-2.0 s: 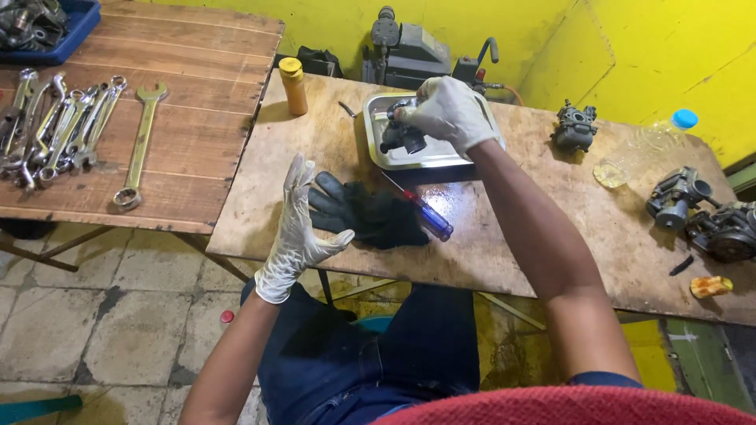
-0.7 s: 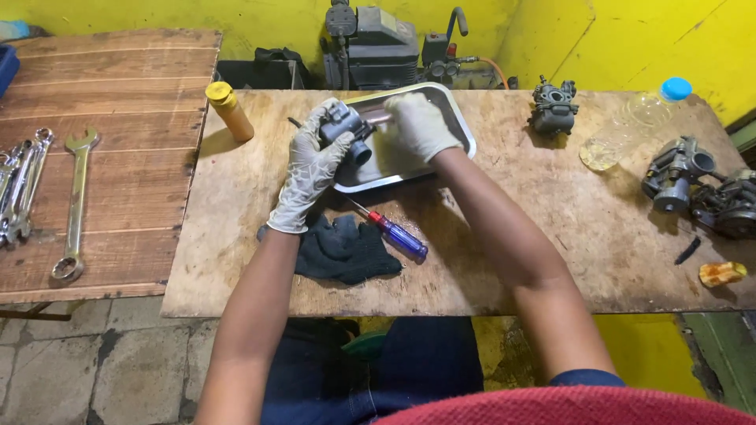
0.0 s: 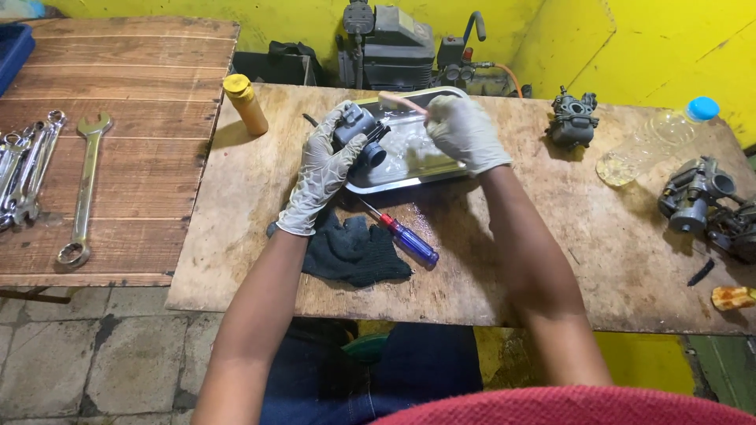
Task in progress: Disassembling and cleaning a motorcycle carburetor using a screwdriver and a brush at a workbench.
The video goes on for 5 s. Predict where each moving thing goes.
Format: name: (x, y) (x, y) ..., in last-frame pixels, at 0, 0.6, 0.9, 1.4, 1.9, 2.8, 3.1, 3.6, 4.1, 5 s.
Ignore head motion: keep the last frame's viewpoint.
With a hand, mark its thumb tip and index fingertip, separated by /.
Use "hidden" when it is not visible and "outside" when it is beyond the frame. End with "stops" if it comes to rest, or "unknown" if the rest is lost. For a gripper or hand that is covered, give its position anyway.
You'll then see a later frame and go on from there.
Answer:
pink toothbrush: (416, 107) (396, 139) (398, 143) (405, 148) (413, 136) (419, 143) (427, 131) (404, 134) (413, 126) (418, 119)
left hand: (365, 134)/(348, 104) (352, 122)/(356, 102) (356, 125)/(361, 105) (358, 121)/(364, 103) (349, 121)/(356, 102) (350, 121)/(355, 104) (351, 122)/(353, 103) (351, 121)/(356, 104) (355, 123)/(359, 105) (362, 132)/(368, 115)
right hand: (426, 122)/(424, 120) (394, 137)/(403, 129) (391, 145)/(403, 136) (406, 147)/(411, 140) (413, 135)/(419, 130) (429, 139)/(433, 139) (434, 130)/(440, 124) (408, 124)/(423, 104) (416, 125)/(418, 121) (425, 121)/(427, 122)

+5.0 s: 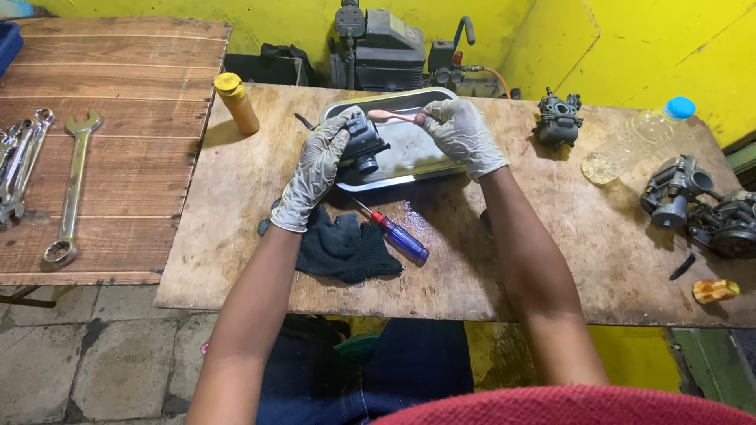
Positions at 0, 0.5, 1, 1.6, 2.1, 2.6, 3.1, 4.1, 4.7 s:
pink toothbrush: (408, 117) (390, 124) (392, 123) (392, 127) (413, 139) (425, 146) (417, 140) (418, 134) (400, 133)
left hand: (353, 129)/(358, 113) (345, 121)/(357, 104) (350, 142)/(354, 113) (360, 152)/(353, 109) (364, 145)/(353, 109) (369, 146)/(352, 106) (366, 146)/(345, 108) (357, 145)/(341, 110) (354, 148)/(338, 109)
right hand: (415, 119)/(416, 120) (402, 125)/(405, 123) (403, 122)/(406, 122) (400, 126)/(404, 123) (420, 141)/(419, 129) (428, 147)/(431, 141) (425, 140)/(425, 141) (427, 132)/(425, 132) (410, 130)/(410, 126)

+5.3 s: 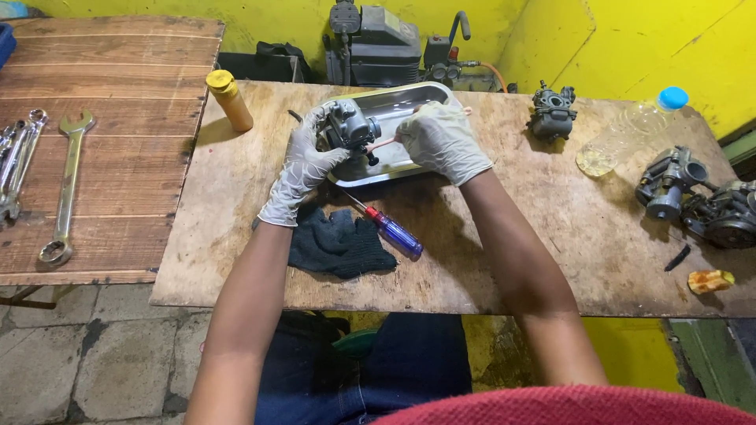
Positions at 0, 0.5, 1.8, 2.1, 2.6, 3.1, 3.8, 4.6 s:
pink toothbrush: (393, 141) (413, 146) (375, 156) (396, 152) (409, 140) (386, 147) (391, 132) (417, 141)
left hand: (357, 147)/(340, 103) (349, 142)/(334, 106) (358, 141)/(325, 113) (357, 141)/(324, 112) (350, 144)/(329, 108) (357, 148)/(337, 107) (358, 151)/(340, 109) (355, 137)/(325, 107)
right hand: (400, 138)/(406, 140) (425, 130)/(426, 128) (388, 166)/(388, 161) (410, 148)/(412, 146) (422, 146)/(422, 150) (388, 160)/(394, 155) (387, 143)/(388, 144) (426, 146)/(426, 142)

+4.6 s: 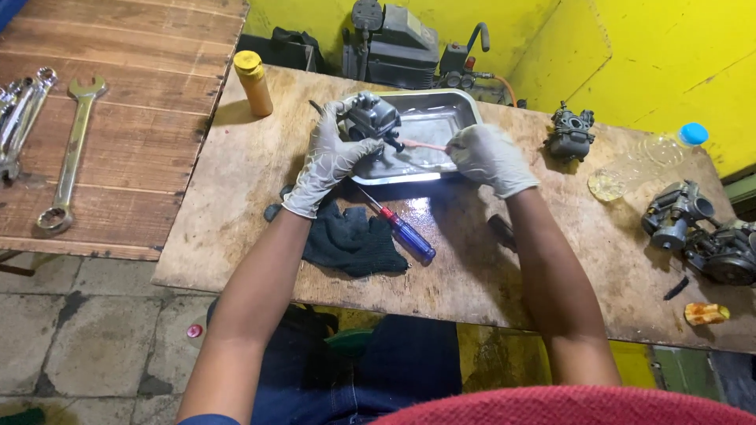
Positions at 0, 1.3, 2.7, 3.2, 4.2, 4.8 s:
pink toothbrush: (436, 146) (413, 151) (417, 142) (410, 144) (422, 156) (414, 145)
left hand: (379, 136)/(351, 101) (377, 130)/(344, 111) (377, 130)/(344, 107) (363, 130)/(347, 108) stops
right hand: (445, 152)/(444, 148) (432, 150)/(431, 150) (431, 142)/(427, 139) (424, 146)/(423, 141) (436, 161)/(438, 160) (425, 150)/(424, 148)

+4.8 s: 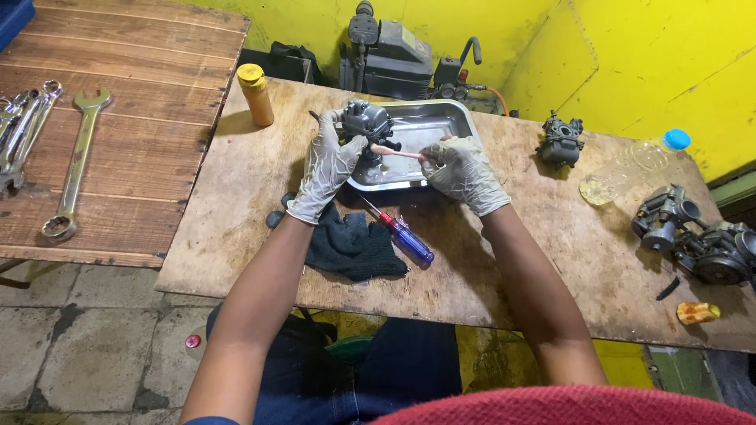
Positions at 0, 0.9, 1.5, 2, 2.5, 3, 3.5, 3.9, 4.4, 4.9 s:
grey metal carburetor: (366, 126) (367, 127) (369, 127) (371, 127) (372, 127) (367, 129) (374, 132) (382, 134) (372, 134) (374, 132)
pink toothbrush: (412, 155) (416, 151) (414, 173) (415, 147) (395, 141) (373, 133) (403, 147) (412, 160) (419, 170) (420, 165)
left hand: (359, 139)/(345, 119) (367, 134)/(349, 114) (369, 132)/(349, 106) (382, 138)/(361, 109) (382, 146)/(360, 107) (381, 150)/(357, 110) (380, 149)/(360, 116) (384, 153)/(368, 119) (383, 152)/(363, 110) (386, 149)/(369, 110)
right hand: (423, 160)/(422, 158) (424, 158)/(420, 155) (426, 176)/(426, 170) (428, 151)/(427, 148) (410, 154)/(415, 156) (383, 148)/(386, 130) (415, 165)/(421, 159) (422, 166)/(420, 162) (428, 177)/(427, 175) (428, 173)/(430, 171)

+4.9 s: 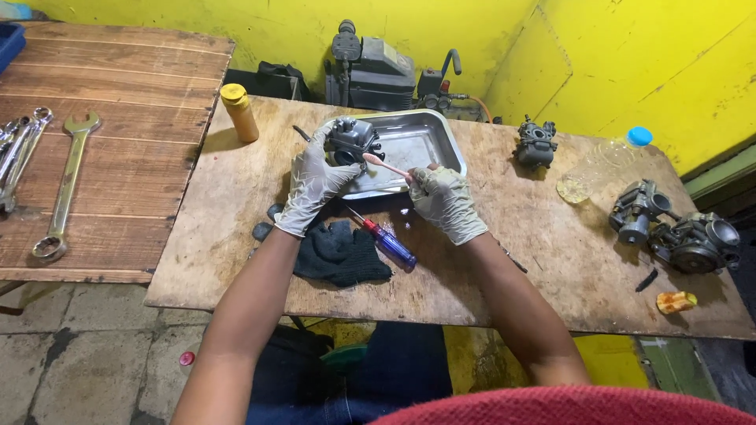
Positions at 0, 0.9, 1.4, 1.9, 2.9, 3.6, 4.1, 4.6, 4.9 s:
pink toothbrush: (399, 171) (406, 178) (416, 172) (411, 141) (393, 157) (386, 169) stops
left hand: (363, 157)/(345, 121) (364, 154)/(344, 120) (352, 162)/(336, 123) (347, 164)/(340, 123) (346, 164)/(336, 121) (348, 160)/(329, 122) (352, 157)/(331, 117) (345, 159)/(328, 121) (343, 156)/(325, 123)
right hand: (407, 179)/(409, 177) (417, 188)/(419, 191) (428, 176)/(427, 176) (419, 146)/(417, 143) (402, 156)/(398, 146) (394, 167)/(399, 169) (401, 166)/(396, 164) (412, 167)/(412, 167) (405, 169)/(403, 168)

